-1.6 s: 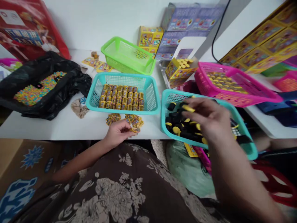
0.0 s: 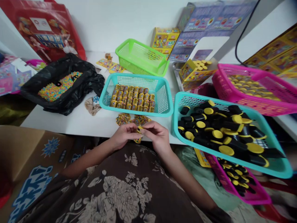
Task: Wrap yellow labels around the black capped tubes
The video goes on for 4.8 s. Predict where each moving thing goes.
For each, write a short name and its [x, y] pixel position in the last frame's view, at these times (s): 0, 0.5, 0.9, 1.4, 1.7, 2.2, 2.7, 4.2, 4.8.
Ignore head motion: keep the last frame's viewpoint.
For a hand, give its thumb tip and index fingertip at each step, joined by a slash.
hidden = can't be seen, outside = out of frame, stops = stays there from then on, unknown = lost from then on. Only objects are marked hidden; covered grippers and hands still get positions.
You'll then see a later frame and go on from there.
black tube with yellow cap: [139, 131] [139, 130] [139, 133] [141, 127] [138, 127] [139, 128] [139, 128] hidden [155, 97]
yellow printed label: [138, 138] [137, 135] [136, 138] [138, 124] [138, 124] [139, 125] [139, 125] hidden [155, 97]
left hand: [142, 136]/[140, 132] [140, 129]/[140, 129] [140, 133]/[141, 132] [140, 124]/[140, 121] [137, 120]/[138, 120] [139, 122]/[140, 124] [140, 123]/[140, 124] [159, 86]/[153, 84] unknown
right hand: [140, 130]/[143, 130] [141, 130]/[140, 126] [140, 135]/[141, 132] [141, 132]/[143, 123] [139, 131]/[137, 124] [140, 131]/[138, 123] [141, 131]/[139, 126] [156, 135]/[155, 137] [157, 134]/[155, 137]

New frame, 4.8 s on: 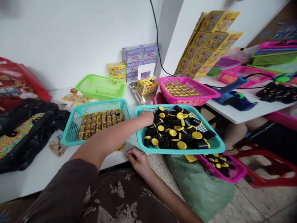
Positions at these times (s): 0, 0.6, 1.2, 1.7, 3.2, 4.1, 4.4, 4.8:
black tube with yellow cap: hidden [125, 153] [120, 154] [115, 154] [103, 159] [106, 154] [106, 154] [104, 157]
yellow printed label: hidden hidden [94, 150] [95, 149] [96, 151] [100, 161] stops
right hand: [127, 154]/[127, 157] [127, 155]/[126, 147] [118, 155]/[122, 149] [112, 156]/[116, 150] [97, 163]/[104, 157] [102, 154]/[107, 150] [104, 153]/[106, 150] [101, 156]/[105, 152]

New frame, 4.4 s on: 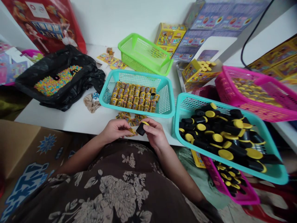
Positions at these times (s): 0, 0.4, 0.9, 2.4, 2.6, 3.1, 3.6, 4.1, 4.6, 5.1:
black tube with yellow cap: [142, 128] [138, 129] [138, 129] [137, 129] [135, 127] [137, 127] [135, 128] stops
yellow printed label: [133, 131] [132, 131] [132, 133] [135, 127] [131, 123] [137, 125] stops
left hand: [135, 134]/[130, 132] [135, 136]/[132, 133] [136, 134]/[135, 131] [136, 123]/[135, 124] [136, 125]/[133, 119] [135, 121]/[138, 123] [136, 122]/[136, 125] [136, 123]/[136, 126] [136, 122]/[136, 125] [137, 126]/[137, 126]
right hand: [142, 126]/[142, 123] [137, 127]/[138, 125] [133, 130]/[138, 126] [136, 133]/[138, 127] [136, 132]/[136, 124] [138, 132]/[138, 122] [137, 132]/[134, 124] [138, 132]/[135, 125] [138, 131]/[136, 125] [140, 131]/[137, 129]

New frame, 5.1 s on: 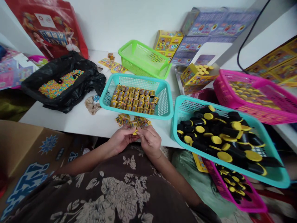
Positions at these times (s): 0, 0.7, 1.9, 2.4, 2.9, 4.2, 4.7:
black tube with yellow cap: [135, 131] [137, 132] hidden hidden hidden [157, 95] [157, 95]
yellow printed label: [135, 127] [135, 128] hidden hidden hidden [157, 95] [157, 95]
left hand: [136, 127]/[136, 128] [138, 130]/[137, 128] [159, 99]/[159, 98] [165, 90]/[159, 92] [159, 93]/[157, 91] [102, 111]/[99, 117] [97, 112]/[97, 109]
right hand: [139, 132]/[135, 131] [140, 131]/[138, 130] [151, 134]/[149, 137] [151, 134]/[149, 136] [151, 134]/[149, 137] [146, 134]/[145, 135] [144, 133]/[143, 134]

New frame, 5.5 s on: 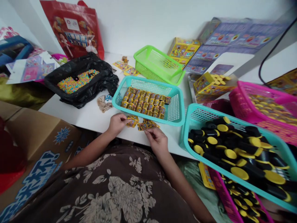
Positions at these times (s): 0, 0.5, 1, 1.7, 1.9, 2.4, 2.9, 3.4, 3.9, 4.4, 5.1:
black tube with yellow cap: hidden hidden hidden [252, 151] [260, 150] [161, 141] [156, 143] [149, 138] [147, 134] [148, 134] [143, 137]
yellow printed label: [130, 121] [127, 121] [148, 131] [150, 137] [152, 137] [148, 138] [147, 141] [145, 141] [144, 138] [144, 138] [142, 138]
left hand: [131, 119]/[126, 121] [126, 118]/[124, 120] [145, 132]/[142, 138] [151, 137]/[145, 138] [151, 138]/[144, 137] [148, 139]/[142, 139] [148, 144]/[147, 141] [149, 143]/[145, 140] [147, 134]/[144, 135] [147, 131]/[146, 133] [147, 128]/[145, 131]
right hand: [147, 131]/[146, 133] [133, 126]/[134, 123] [151, 132]/[152, 137] [245, 148]/[252, 144] [246, 142]/[255, 145] [159, 145]/[160, 139] [154, 147]/[153, 142] [148, 138]/[146, 133] [150, 133]/[149, 127] [147, 136]/[146, 130] [148, 136]/[145, 134]

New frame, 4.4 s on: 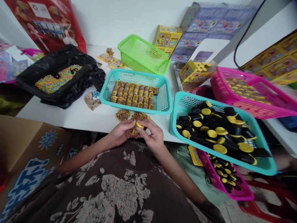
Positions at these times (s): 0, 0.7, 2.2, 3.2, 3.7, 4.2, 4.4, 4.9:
black tube with yellow cap: [138, 127] [134, 130] [141, 128] [159, 95] [157, 97] stops
yellow printed label: [135, 131] [132, 131] [140, 127] [159, 94] [157, 96] stops
yellow printed label: hidden hidden hidden hidden hidden [122, 116] [122, 116] [130, 122]
left hand: [137, 124]/[137, 126] [137, 121]/[135, 124] [144, 133]/[141, 126] [159, 96]/[160, 95] [163, 98]/[157, 102] [121, 114]/[118, 116] [121, 113]/[117, 115] [133, 124]/[126, 120]
right hand: [138, 128]/[136, 123] [138, 129]/[136, 127] [145, 124]/[144, 127] [152, 130]/[149, 132] [152, 131]/[149, 134] [147, 128]/[145, 130] [146, 129]/[146, 130] [132, 123]/[132, 122]

